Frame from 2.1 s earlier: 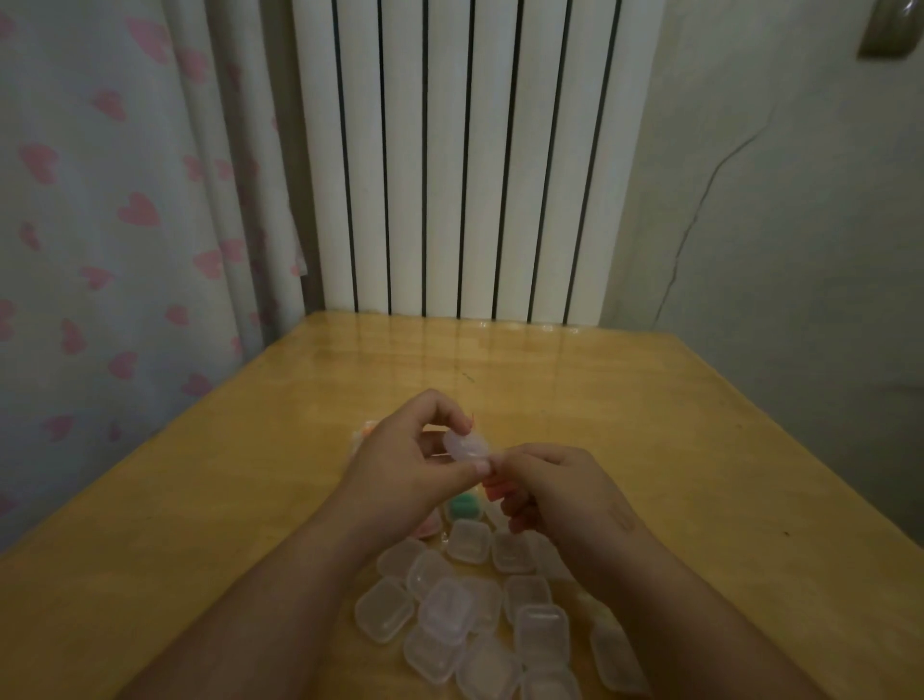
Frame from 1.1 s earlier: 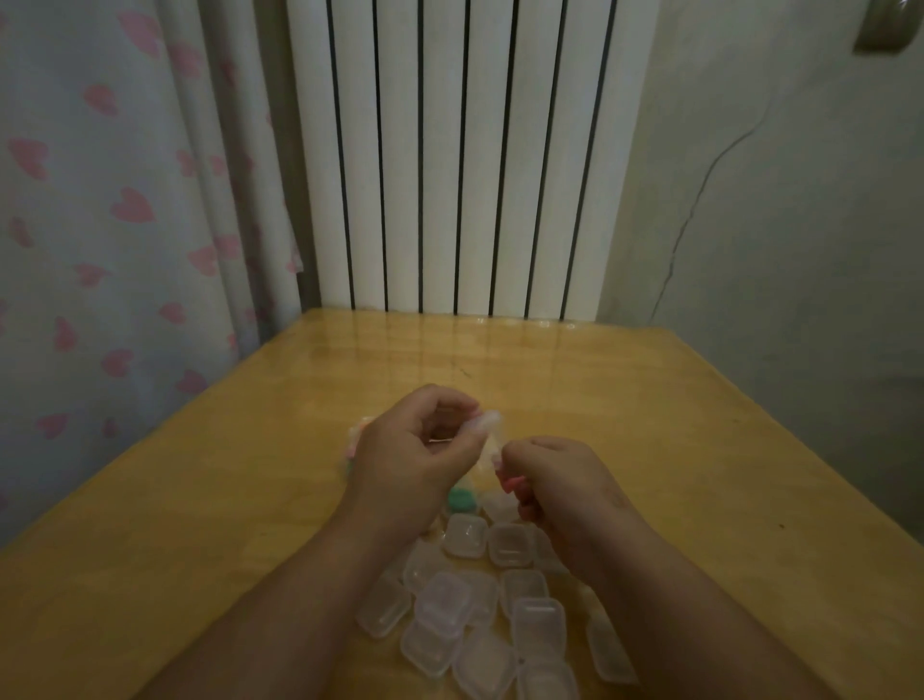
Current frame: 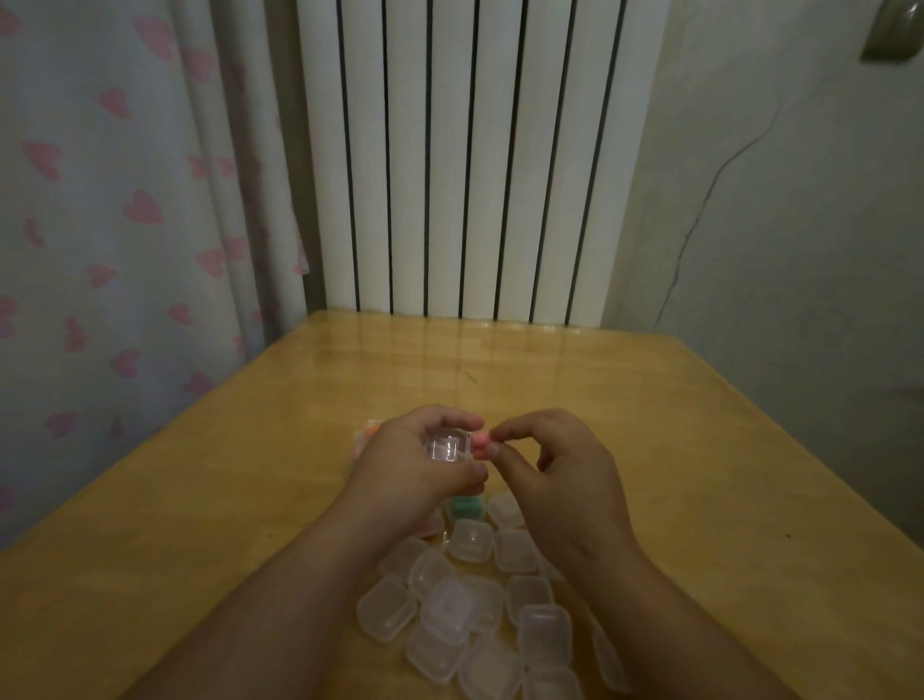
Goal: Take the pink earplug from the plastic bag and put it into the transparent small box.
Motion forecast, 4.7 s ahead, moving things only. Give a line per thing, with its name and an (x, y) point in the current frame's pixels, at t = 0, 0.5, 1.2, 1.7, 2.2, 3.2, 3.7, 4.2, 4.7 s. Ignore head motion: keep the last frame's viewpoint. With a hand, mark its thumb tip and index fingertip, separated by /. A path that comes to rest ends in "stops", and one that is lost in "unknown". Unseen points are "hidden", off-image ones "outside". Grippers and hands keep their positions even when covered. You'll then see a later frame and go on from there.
small transparent box: (462, 446) (476, 439) (489, 446) (451, 496) (433, 520) stops
pair of pink earplugs: (482, 442) (495, 447) (489, 448) (451, 496) (433, 520) stops
plastic bag of earplugs: (368, 437) (368, 437) (368, 437) (368, 437) (425, 451) (408, 449) (403, 449) (423, 446) (435, 448)
pair of pink earplugs: hidden hidden hidden hidden hidden hidden hidden (486, 443) (495, 425)
left hand: (485, 472)/(484, 425) (480, 434)/(471, 396) (479, 444)/(480, 405) (379, 424)/(415, 402) (399, 451)/(420, 426) (394, 430)/(406, 421) (393, 434)/(401, 434) (397, 435)/(403, 422) (416, 441)/(423, 425)
right hand: (484, 438)/(486, 434) (490, 434)/(516, 422) (495, 434)/(495, 435) (450, 492)/(443, 474) (495, 461)/(479, 449) (442, 442)/(433, 443) (418, 447)/(420, 462) (474, 430)/(488, 426) (490, 421)/(498, 436)

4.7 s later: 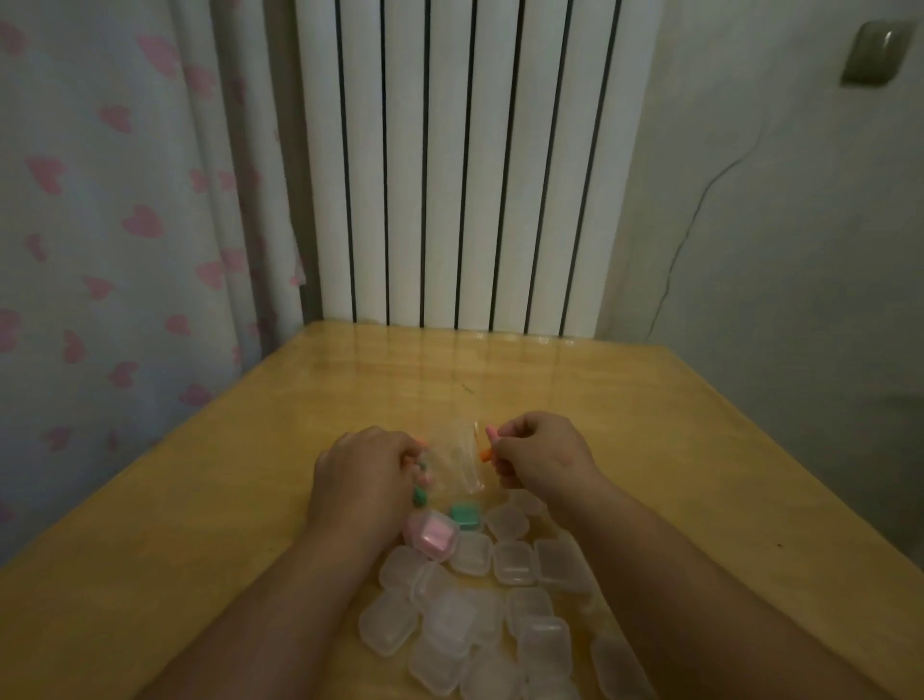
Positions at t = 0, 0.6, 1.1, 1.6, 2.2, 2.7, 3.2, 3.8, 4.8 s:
plastic bag of earplugs: (437, 462) (433, 465) (445, 460) (371, 454) stops
small transparent box: (471, 553) (471, 553) (471, 553) (471, 553) (471, 553) (471, 553) (476, 539) (476, 466) (474, 466)
pair of pink earplugs: (494, 437) (473, 451) (499, 433) (500, 448) (493, 462) (490, 465) (509, 462) (503, 478) (494, 488)
orange earplug: (487, 455) (458, 465) (458, 465) hidden hidden hidden hidden hidden hidden
left hand: (416, 454)/(423, 437) (411, 450)/(418, 441) (425, 442)/(443, 417) (484, 456)/(469, 452) (493, 457)/(481, 451) (476, 460)/(479, 452) (491, 534)/(497, 510) (483, 478)/(492, 418) (490, 472)/(491, 440)
right hand: (489, 434)/(496, 448) (469, 445)/(467, 450) (503, 435)/(498, 428) (515, 448)/(507, 431) (485, 472)/(495, 458) (497, 457)/(497, 449) (511, 449)/(511, 439) (504, 467)/(492, 466) (494, 465)/(484, 467)

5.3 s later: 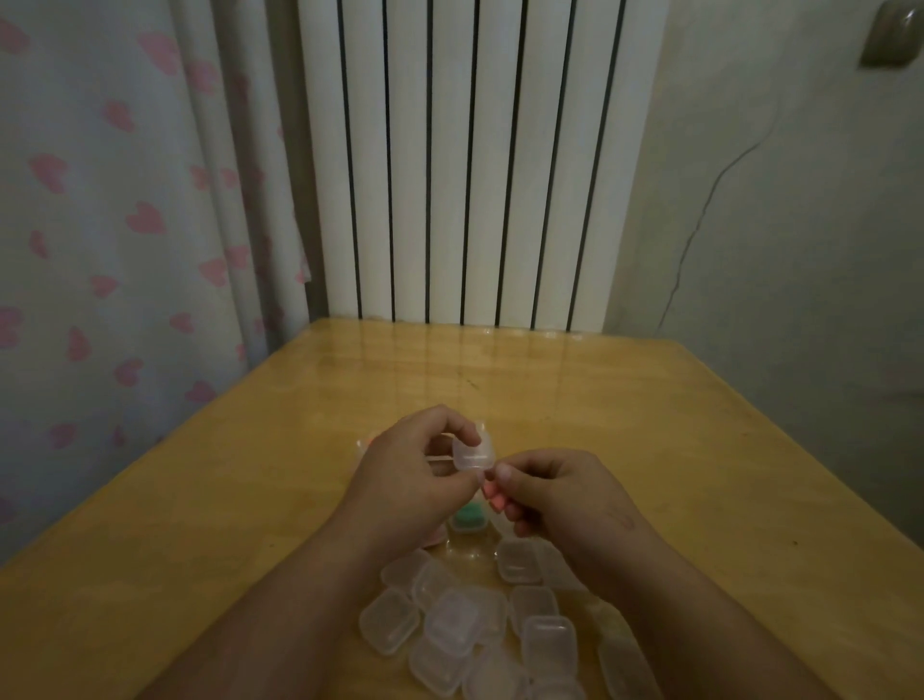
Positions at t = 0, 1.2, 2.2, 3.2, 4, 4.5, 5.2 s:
small transparent box: (474, 452) (484, 444) (490, 450) (486, 479) (461, 454) (468, 455) (492, 451)
pair of pink earplugs: (494, 495) (499, 486) (509, 480) (513, 466) (489, 450) stops
left hand: (482, 470)/(478, 445) (496, 455)/(487, 416) (501, 459)/(488, 423) (464, 451)/(484, 453) (451, 452)/(470, 440) (461, 458)/(475, 441) (481, 453)/(480, 427)
right hand: (496, 471)/(479, 485) (491, 471)/(487, 486) (506, 472)/(493, 476) (512, 462)/(505, 459) (486, 444)/(501, 445) (497, 441)/(509, 431) (521, 421)/(493, 437)

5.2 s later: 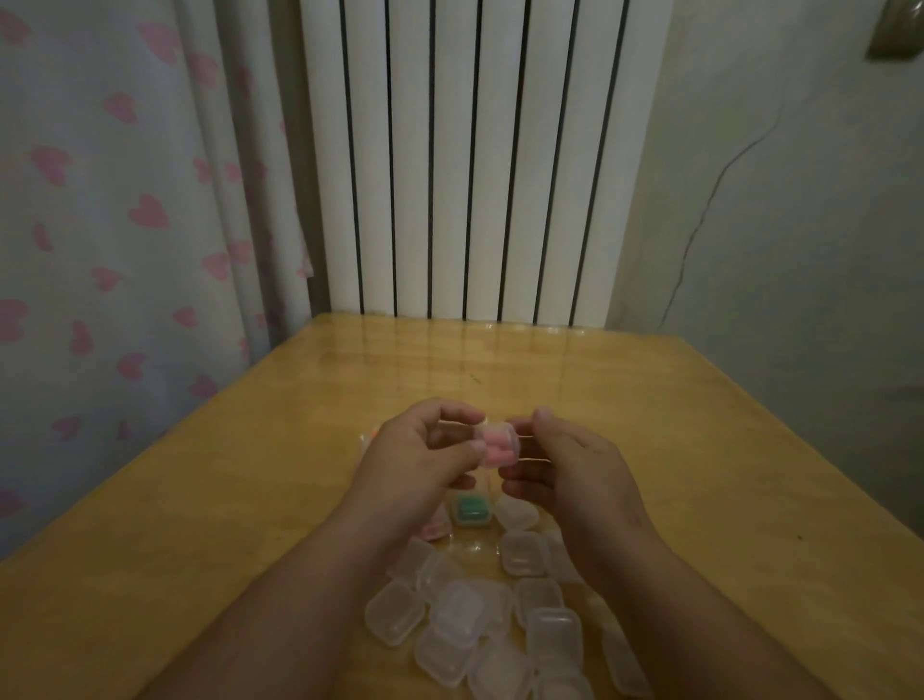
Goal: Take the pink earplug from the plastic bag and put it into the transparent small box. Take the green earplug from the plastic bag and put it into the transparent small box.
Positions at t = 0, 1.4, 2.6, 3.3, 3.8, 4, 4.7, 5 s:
plastic bag of earplugs: (370, 440) (429, 453) (423, 453) (423, 459) (422, 460) (422, 454) (366, 449) (366, 449)
small transparent box: (497, 445) (472, 546) stops
pair of pink earplugs: (497, 446) (471, 545) stops
pair of green earplugs: hidden hidden hidden hidden hidden (450, 453) (508, 467) (505, 470)
left hand: (486, 447)/(484, 421) (401, 438)/(415, 436) (399, 441)/(410, 438) (405, 445)/(412, 444) (409, 447)/(411, 448) (408, 448)/(410, 448) (495, 449)/(492, 446) (479, 457)/(485, 442)
right hand: (526, 415)/(497, 431) (473, 447)/(456, 447) (457, 456)/(444, 460) (415, 474)/(418, 470) (403, 468)/(411, 473) (422, 477)/(436, 467) (484, 475)/(500, 469) (490, 476)/(500, 473)

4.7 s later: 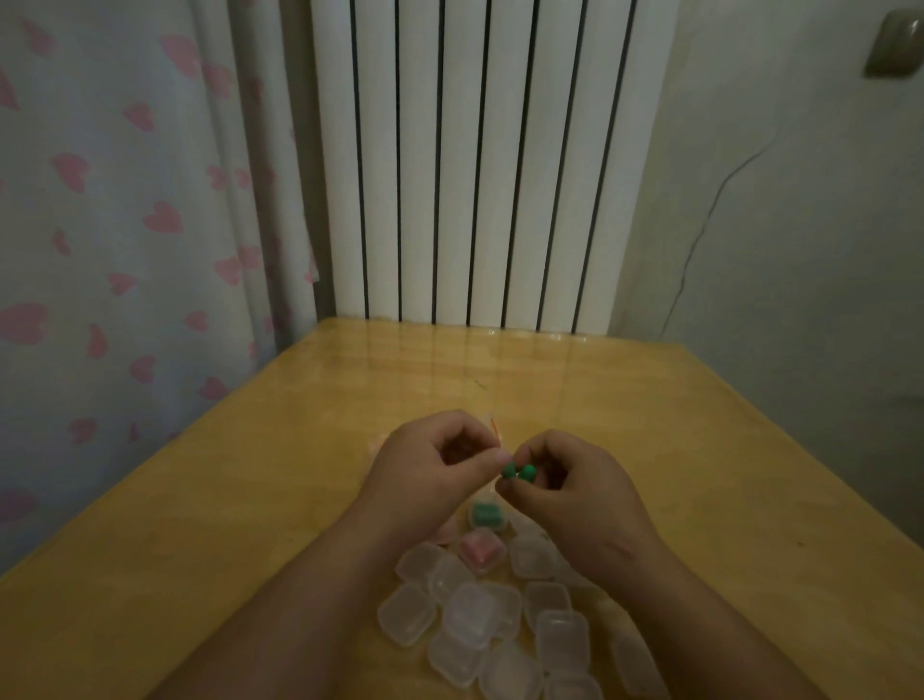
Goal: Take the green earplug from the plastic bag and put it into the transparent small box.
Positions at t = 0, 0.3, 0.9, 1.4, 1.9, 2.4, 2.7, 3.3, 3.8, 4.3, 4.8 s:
small transparent box: (534, 556) (534, 556) (534, 556) (534, 556) (529, 555) (509, 462) (497, 443) (481, 445) (506, 454) (508, 476) (448, 442)
pair of green earplugs: (518, 472) (514, 475) (504, 465) (540, 456) (532, 458) (547, 448) (535, 455) (521, 470) (536, 471) (537, 460) (523, 441)
left hand: (506, 454)/(503, 451) (489, 461)/(495, 447) (493, 461)/(492, 453) (520, 487)/(515, 484) (536, 567)/(549, 519) (517, 477)/(518, 439) (508, 460)/(516, 421) (499, 466)/(486, 414) (499, 476)/(515, 425) (499, 480)/(529, 459) (457, 439)/(472, 429)
right hand: (494, 479)/(510, 473) (500, 480)/(510, 478) (505, 485)/(521, 461) (539, 454)/(541, 447) (533, 452)/(537, 444) (547, 440)/(551, 437) (537, 450)/(540, 446) (520, 448)/(514, 450) (536, 432)/(531, 456) (543, 434)/(533, 445) (534, 439)/(529, 428)

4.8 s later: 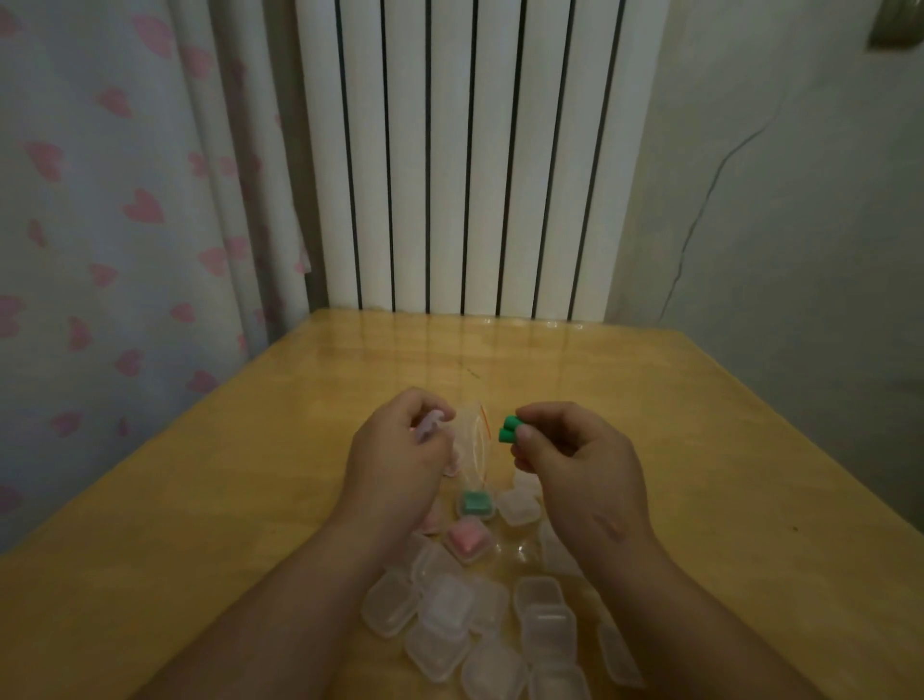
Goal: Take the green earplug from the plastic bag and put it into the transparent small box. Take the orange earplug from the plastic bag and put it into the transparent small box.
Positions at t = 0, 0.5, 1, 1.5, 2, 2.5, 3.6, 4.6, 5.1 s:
plastic bag of earplugs: (465, 445) (465, 445) (465, 445) (465, 445) (465, 445) (465, 445) (442, 447) (419, 444) (413, 443)
small transparent box: (433, 430) (454, 431) (458, 436) (461, 440) (481, 437) (494, 440) (505, 543) stops
pair of green earplugs: (510, 429) (493, 436) (489, 434) (487, 448) (499, 441) (496, 440) (505, 543) stops
left hand: (443, 427)/(457, 416) (459, 437)/(470, 420) (485, 457)/(481, 427) (476, 453)/(478, 425) (447, 401)/(474, 411) (484, 452)/(491, 415) (423, 448)/(427, 401) (404, 450)/(402, 399) (408, 441)/(401, 398)
right hand: (520, 426)/(515, 414) (495, 434)/(503, 425) (493, 437)/(498, 426) (492, 435)/(492, 424) (503, 443)/(508, 430) (503, 424)/(497, 426) (505, 452)/(485, 442) (433, 443)/(425, 446) (415, 440)/(415, 443)

